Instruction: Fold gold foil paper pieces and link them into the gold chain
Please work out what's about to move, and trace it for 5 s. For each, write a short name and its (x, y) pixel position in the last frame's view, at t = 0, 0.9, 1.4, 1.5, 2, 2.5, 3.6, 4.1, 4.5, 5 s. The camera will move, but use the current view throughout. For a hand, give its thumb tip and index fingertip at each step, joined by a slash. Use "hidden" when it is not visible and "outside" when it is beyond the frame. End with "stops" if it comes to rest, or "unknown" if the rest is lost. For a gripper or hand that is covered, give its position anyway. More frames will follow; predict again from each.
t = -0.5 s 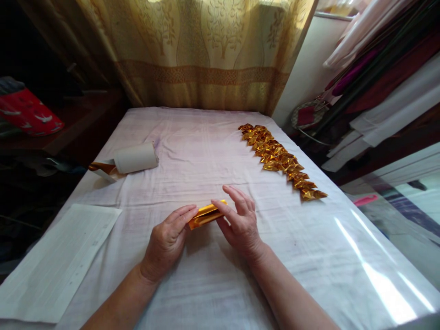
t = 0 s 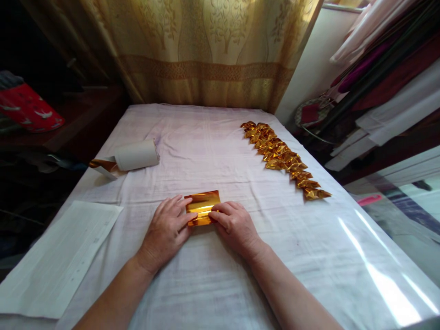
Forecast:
gold foil sheet with white back: (203, 209) (203, 205) (203, 205) (203, 205) (202, 205) (203, 206) (202, 205) (203, 209) (205, 217) (210, 218)
left hand: (190, 220)/(198, 215) (194, 217)/(194, 210) (193, 216)/(193, 205) (193, 216)/(193, 205) (195, 216)/(192, 216) (196, 217)/(192, 216) (190, 219)/(188, 215) (189, 215)/(187, 213) (187, 210)/(181, 192) (205, 236)/(210, 220)
right hand: (212, 217)/(208, 217) (218, 209)/(222, 214) (219, 209)/(220, 207) (220, 209)/(220, 203) (207, 213)/(218, 211) (217, 211)/(219, 210) (218, 214)/(218, 197) (217, 214)/(218, 195) (221, 210)/(217, 204) (223, 204)/(221, 189)

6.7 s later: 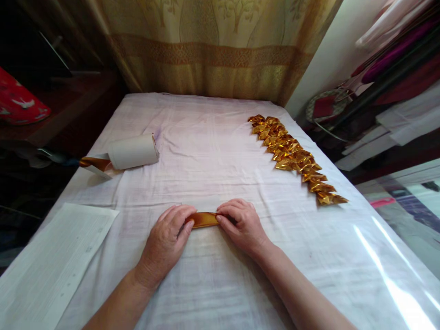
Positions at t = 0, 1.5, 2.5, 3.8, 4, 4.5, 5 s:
left hand: (191, 222)/(196, 214) (211, 242)/(214, 223) (208, 245)/(213, 225) (179, 248)/(189, 230) (176, 248)/(185, 231) (195, 228)/(194, 220) (195, 234)/(195, 235)
right hand: (218, 215)/(215, 217) (218, 211)/(216, 213) (222, 216)/(214, 212) (212, 250)/(209, 221) (219, 247)/(217, 218) (223, 243)/(218, 220) (229, 230)/(225, 207)

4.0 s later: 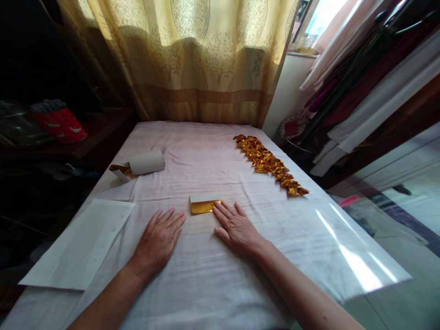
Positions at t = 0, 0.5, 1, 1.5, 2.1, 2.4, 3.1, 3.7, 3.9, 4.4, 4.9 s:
gold foil sheet with white back: (203, 205) (207, 205) (208, 207) (205, 208) (208, 206) (209, 204) (211, 201) (212, 203) (220, 194) (220, 199) (211, 192)
left hand: (180, 228)/(187, 218) (194, 215)/(194, 209) (195, 218)/(194, 219) (194, 217)/(197, 213) (186, 209)/(184, 194) (198, 220)/(204, 208) (200, 221)/(206, 206) (199, 218)/(206, 210) (204, 224)/(209, 206) (222, 213)/(219, 197) (210, 198)/(208, 195)
right hand: (213, 228)/(211, 208) (216, 225)/(212, 210) (221, 215)/(216, 197) (221, 211)/(215, 207) (220, 198)/(219, 207) (220, 200)/(219, 208) (220, 197)/(220, 207) (222, 200)/(220, 209) (230, 193)/(227, 199) (227, 195)/(221, 201) (215, 216)/(207, 205)

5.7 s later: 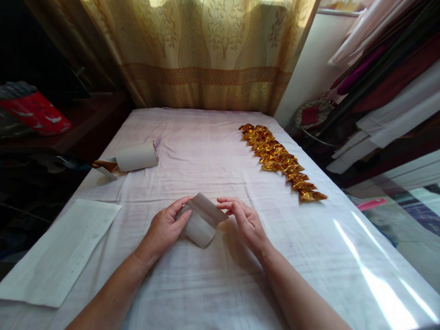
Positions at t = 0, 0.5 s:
gold foil sheet with white back: (201, 219) (209, 228)
left hand: (193, 211)/(194, 198) (203, 213)/(213, 187)
right hand: (229, 205)/(217, 207) (223, 213)/(217, 200)

